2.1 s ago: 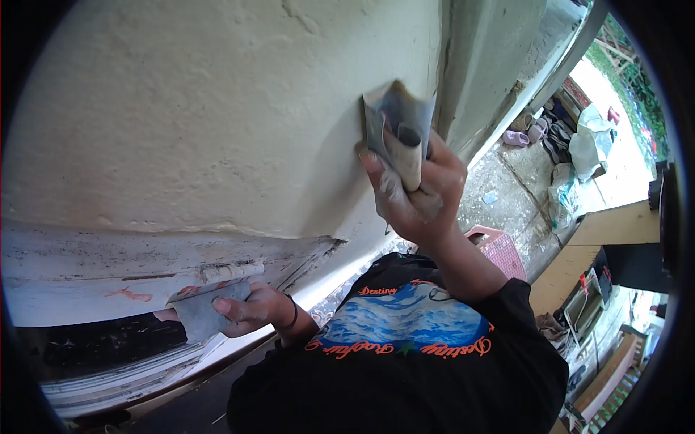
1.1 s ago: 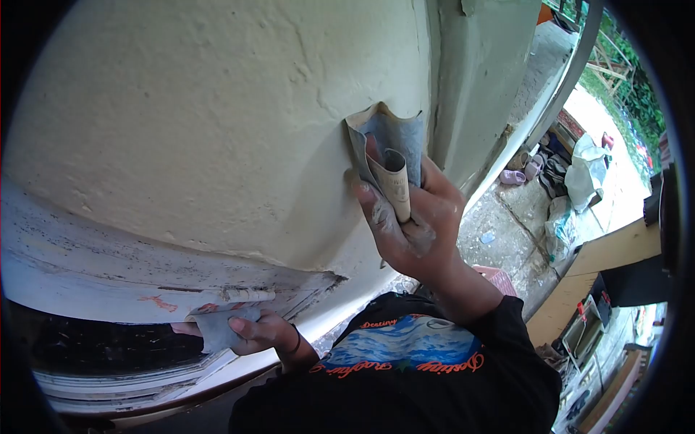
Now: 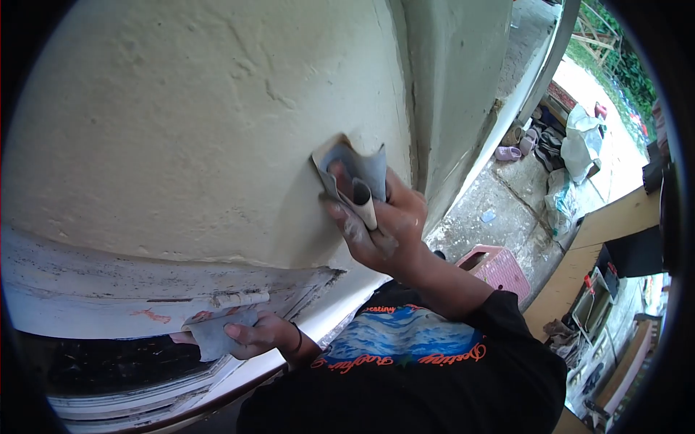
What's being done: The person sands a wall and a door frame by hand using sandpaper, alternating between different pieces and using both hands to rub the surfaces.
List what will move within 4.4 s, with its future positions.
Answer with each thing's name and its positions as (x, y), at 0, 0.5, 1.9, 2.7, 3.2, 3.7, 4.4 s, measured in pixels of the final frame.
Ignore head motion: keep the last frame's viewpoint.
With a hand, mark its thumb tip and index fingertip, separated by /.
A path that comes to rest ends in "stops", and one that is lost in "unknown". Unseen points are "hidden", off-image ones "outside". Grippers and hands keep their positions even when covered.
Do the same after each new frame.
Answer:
folded and rolled grey sandpaper: (351, 177) (385, 127) (401, 209) (396, 198) (389, 184) (407, 200) (400, 198)
right hand: (332, 195)/(331, 173) (358, 166)/(366, 140) (378, 225)/(381, 212) (373, 220)/(379, 207) (368, 213)/(370, 196) (385, 212)/(386, 195) (383, 214)/(384, 196)

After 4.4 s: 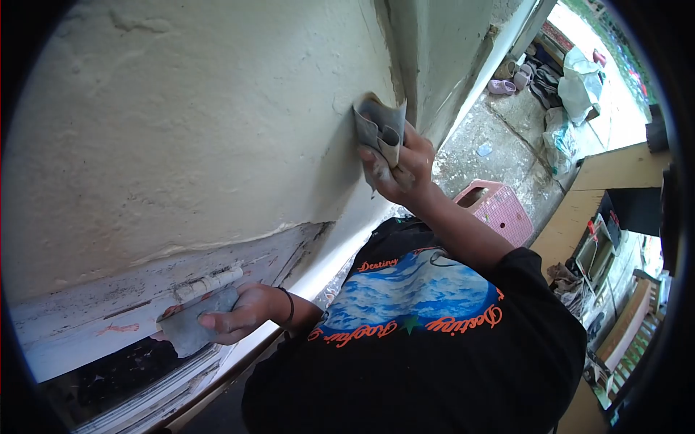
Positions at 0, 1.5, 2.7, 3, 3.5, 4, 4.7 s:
folded and rolled grey sandpaper: (380, 128) (373, 135) (394, 138) (388, 138) (395, 155) (390, 152) (394, 161)
right hand: (362, 149)/(359, 126) (358, 163)/(363, 145) (366, 159)/(367, 140) (372, 158)/(374, 143) (378, 173)/(386, 164) (373, 169)/(380, 160) (376, 177)/(382, 166)

